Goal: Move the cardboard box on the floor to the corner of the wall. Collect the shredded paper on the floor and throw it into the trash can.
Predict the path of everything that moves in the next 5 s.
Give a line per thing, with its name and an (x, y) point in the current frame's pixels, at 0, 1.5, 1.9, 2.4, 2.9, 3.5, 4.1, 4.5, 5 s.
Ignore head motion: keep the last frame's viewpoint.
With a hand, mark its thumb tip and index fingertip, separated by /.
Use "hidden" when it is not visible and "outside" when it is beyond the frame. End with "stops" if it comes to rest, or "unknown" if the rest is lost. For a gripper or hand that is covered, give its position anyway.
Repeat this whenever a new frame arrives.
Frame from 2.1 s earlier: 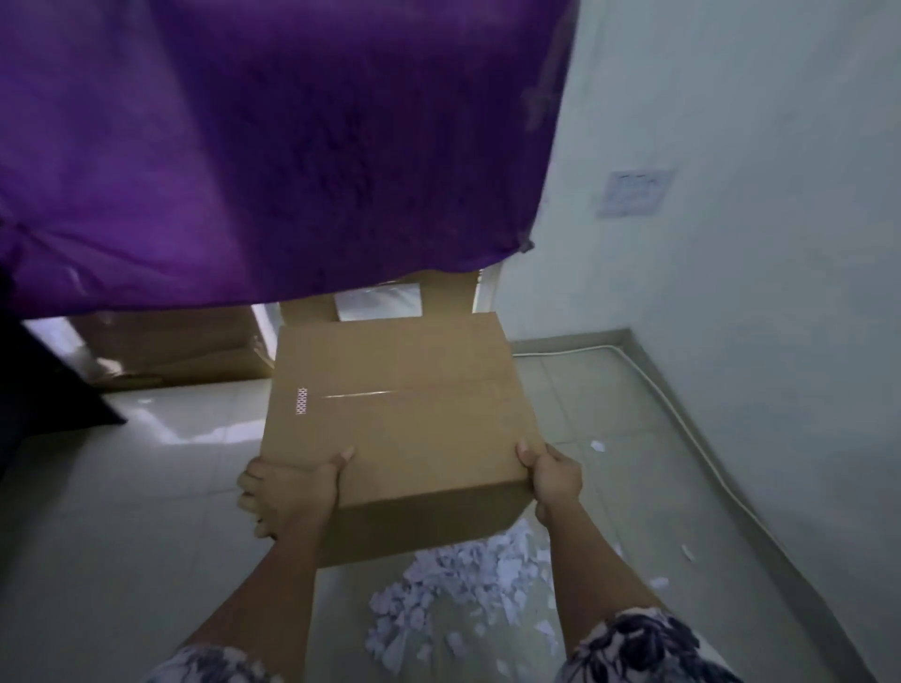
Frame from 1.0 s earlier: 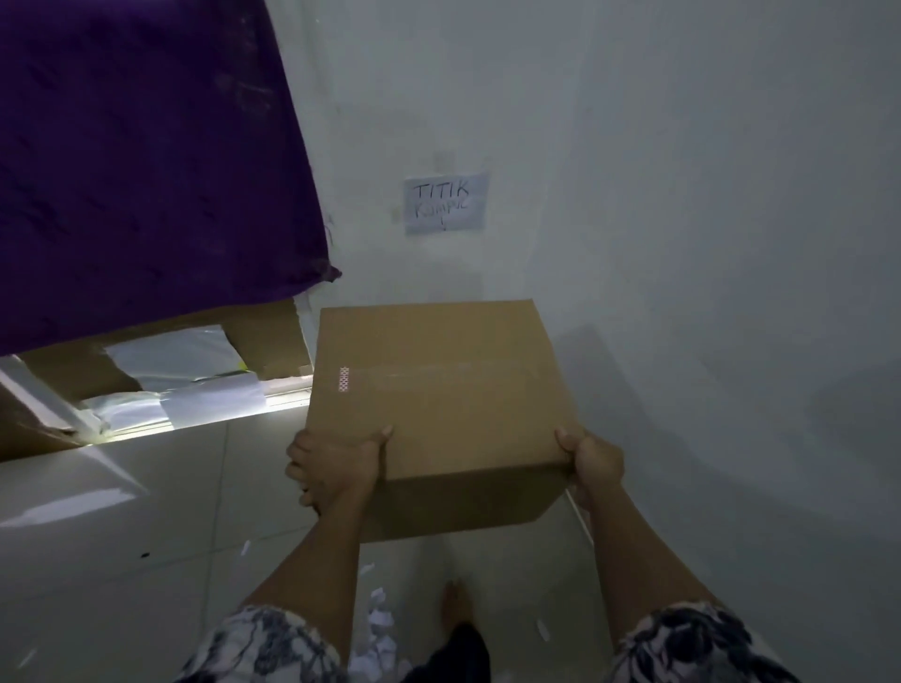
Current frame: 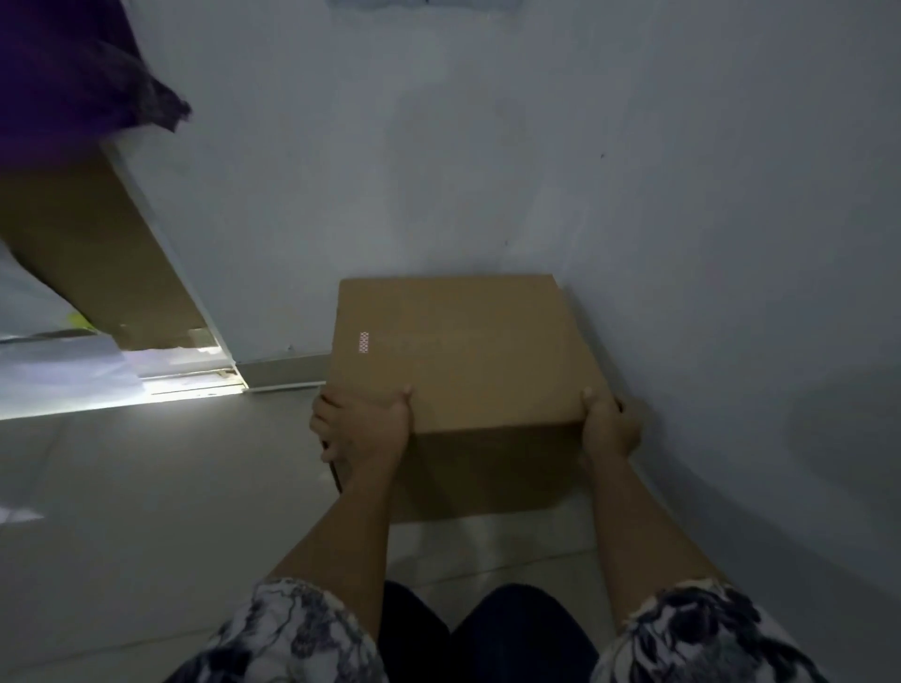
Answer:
left hand: (407, 385)/(324, 392) (339, 521)/(320, 533) outside unknown
right hand: (586, 393)/(602, 395) (471, 570)/(460, 580) (489, 675)/outside unknown

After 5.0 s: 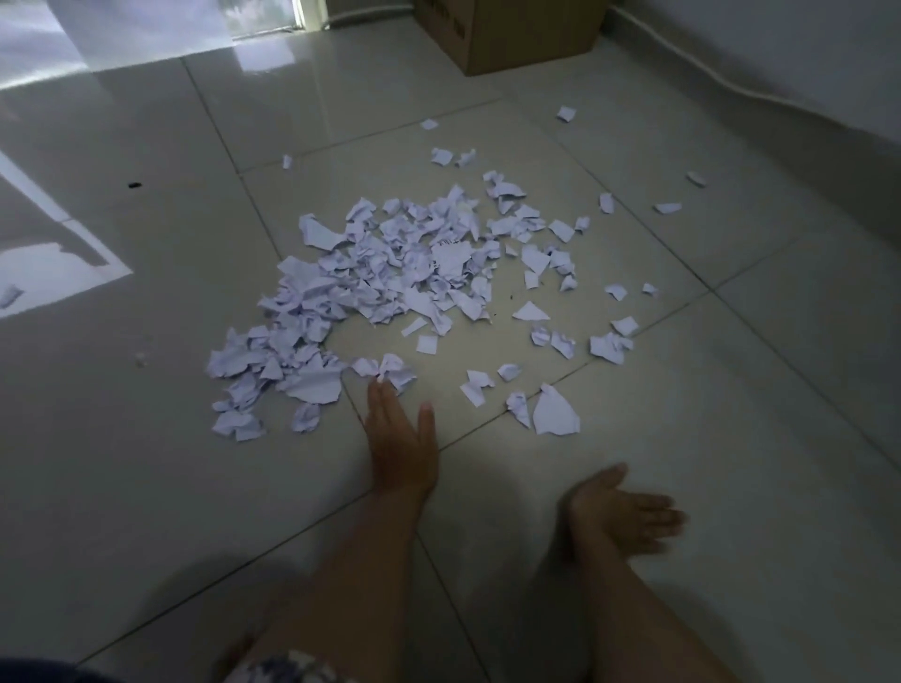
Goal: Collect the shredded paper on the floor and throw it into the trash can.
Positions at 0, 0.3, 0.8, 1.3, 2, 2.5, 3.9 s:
white shredded paper: (387, 282) (391, 283) (409, 284) (421, 288) (423, 276) (476, 268) (410, 272)
left hand: (426, 398)/(382, 380) (313, 421)/(247, 433) (332, 316)/(304, 300) (170, 334)/(112, 363) (90, 286)/(35, 281) (189, 236)/(172, 245) (499, 165)/(488, 165)
right hand: (623, 470)/(668, 507) (464, 362)/(502, 342) (411, 353)/(453, 327) (257, 316)/(308, 295) (235, 313)/(262, 306) (356, 290)/(368, 277) (542, 126)/(550, 129)

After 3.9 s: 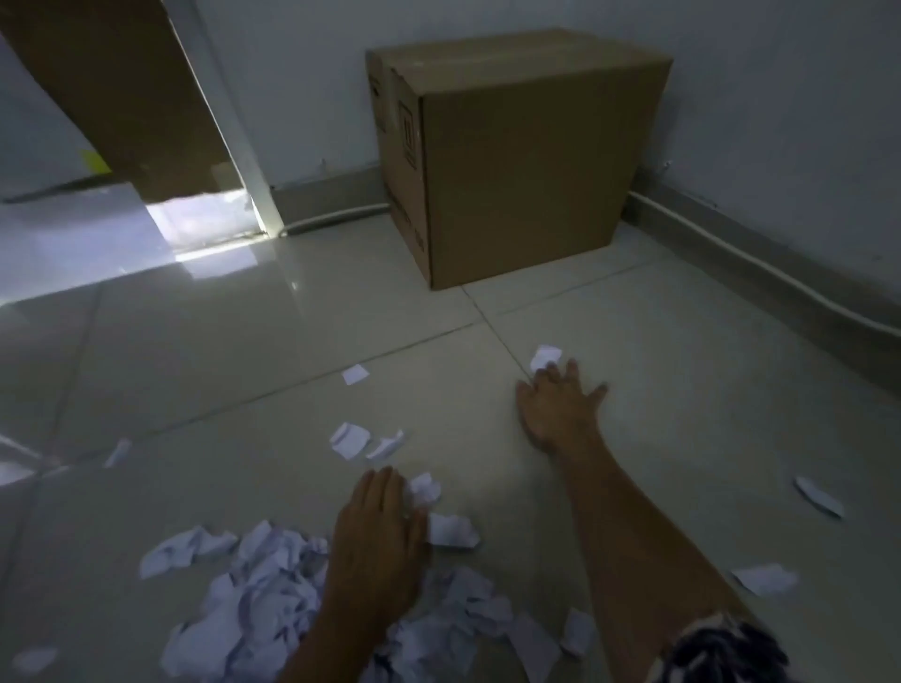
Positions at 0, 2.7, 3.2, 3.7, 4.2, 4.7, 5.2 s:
white shredded paper: (310, 599) outside hidden hidden hidden hidden outside
left hand: (412, 505)/(401, 491) outside unknown

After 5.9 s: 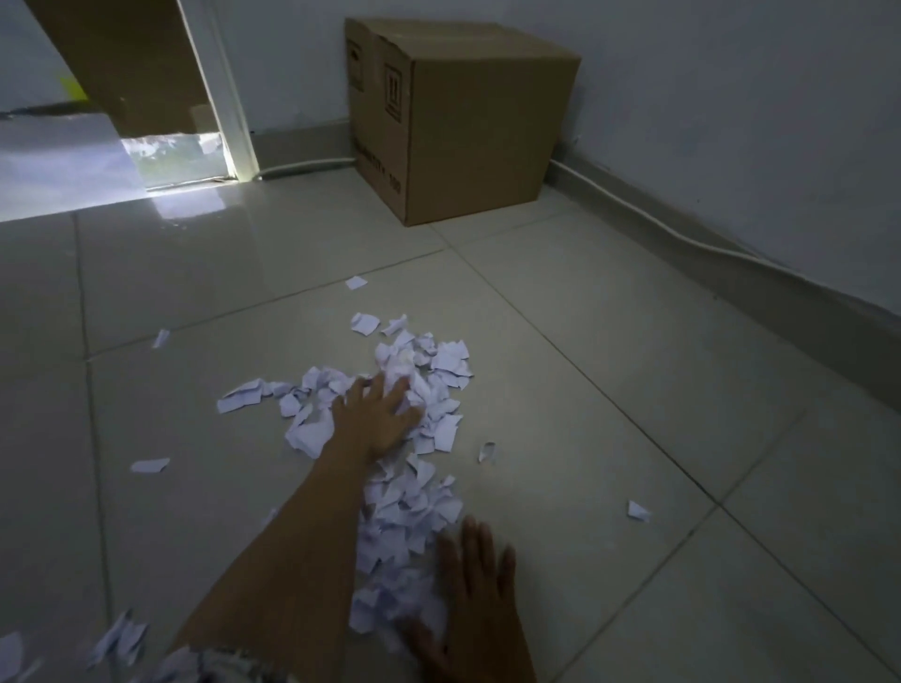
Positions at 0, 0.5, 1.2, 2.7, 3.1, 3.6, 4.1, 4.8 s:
white shredded paper: (394, 472) (414, 478) (410, 514) hidden (445, 387) (445, 387) (445, 387) (395, 520)
left hand: (417, 405)/(401, 371) (346, 419)/(359, 435) (406, 462)/(416, 457) outside outside outside (686, 422)/(630, 377) (371, 584)/(307, 552)
right hand: (406, 589)/(447, 521) (440, 432)/(461, 389) (412, 461)/(393, 451) outside outside outside (798, 445)/(783, 395) (424, 615)/(458, 522)

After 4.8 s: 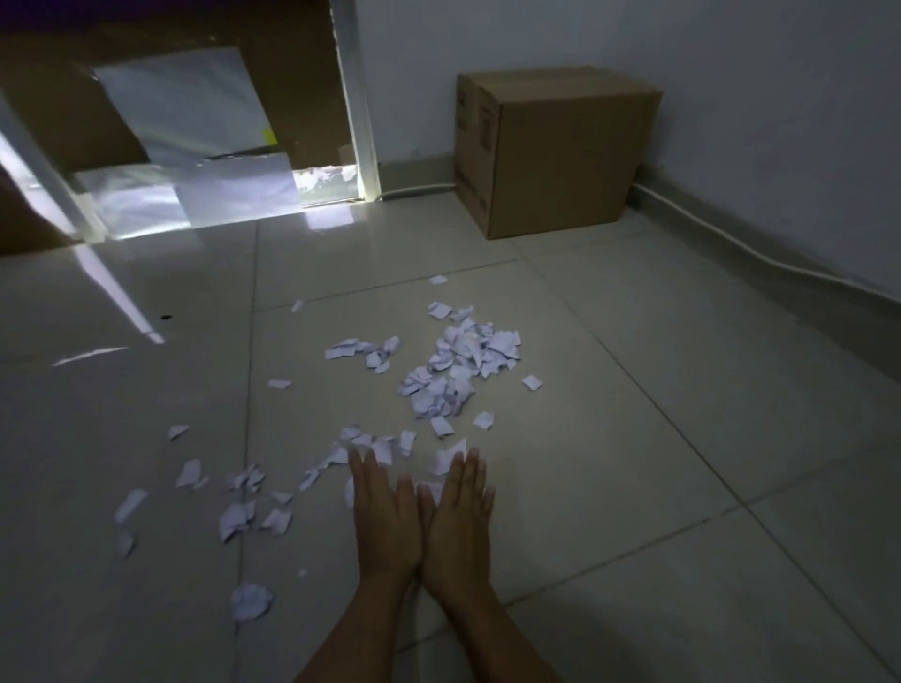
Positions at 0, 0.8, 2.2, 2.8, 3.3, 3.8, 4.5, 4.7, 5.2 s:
white shredded paper: (429, 451) (444, 417) (444, 434) (460, 429) (709, 300) hidden (725, 384) (725, 384) (434, 486)
left hand: (398, 468)/(360, 439) (156, 516)/(138, 517) (407, 423)/(386, 417) (441, 403)/(458, 399) (768, 280)/(794, 262) unknown
right hand: (427, 486)/(473, 451) (217, 634)/(219, 588) (445, 360)/(447, 358) (455, 406)/(446, 401) (777, 282)/(757, 269) unknown

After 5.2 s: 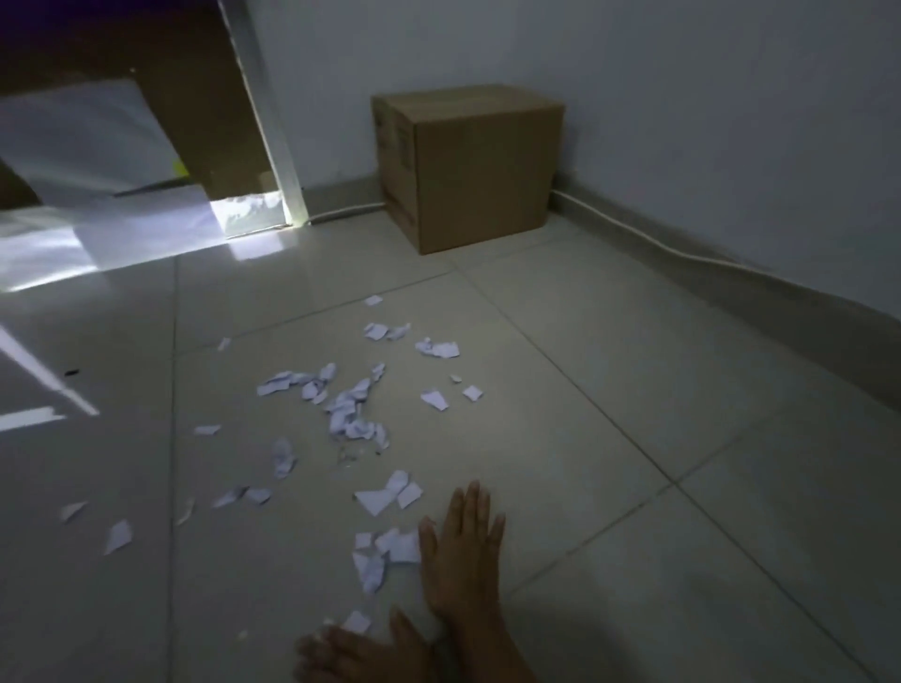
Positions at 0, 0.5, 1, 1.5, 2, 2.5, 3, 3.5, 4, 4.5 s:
white shredded paper: (377, 514) (328, 433) (329, 417) (349, 415) (354, 424) (362, 425) (363, 443) (355, 438) (335, 421) (386, 301)
left hand: (382, 567)/(352, 582) (345, 452)/(331, 468) (299, 368)/(278, 355) (264, 363)/(219, 334) (266, 362)/(240, 341) (337, 368)/(348, 371) (306, 405)/(320, 409) (338, 437)/(343, 420) (322, 394)/(340, 388) (373, 277)/(394, 264)
right hand: (428, 511)/(438, 544) (380, 441)/(411, 416) (360, 366)/(383, 347) (364, 329)/(374, 296) (366, 327)/(370, 310) (411, 349)/(421, 336) (426, 392)/(437, 379) (326, 445)/(371, 407) (327, 395)/(322, 389) (381, 269)/(371, 267)

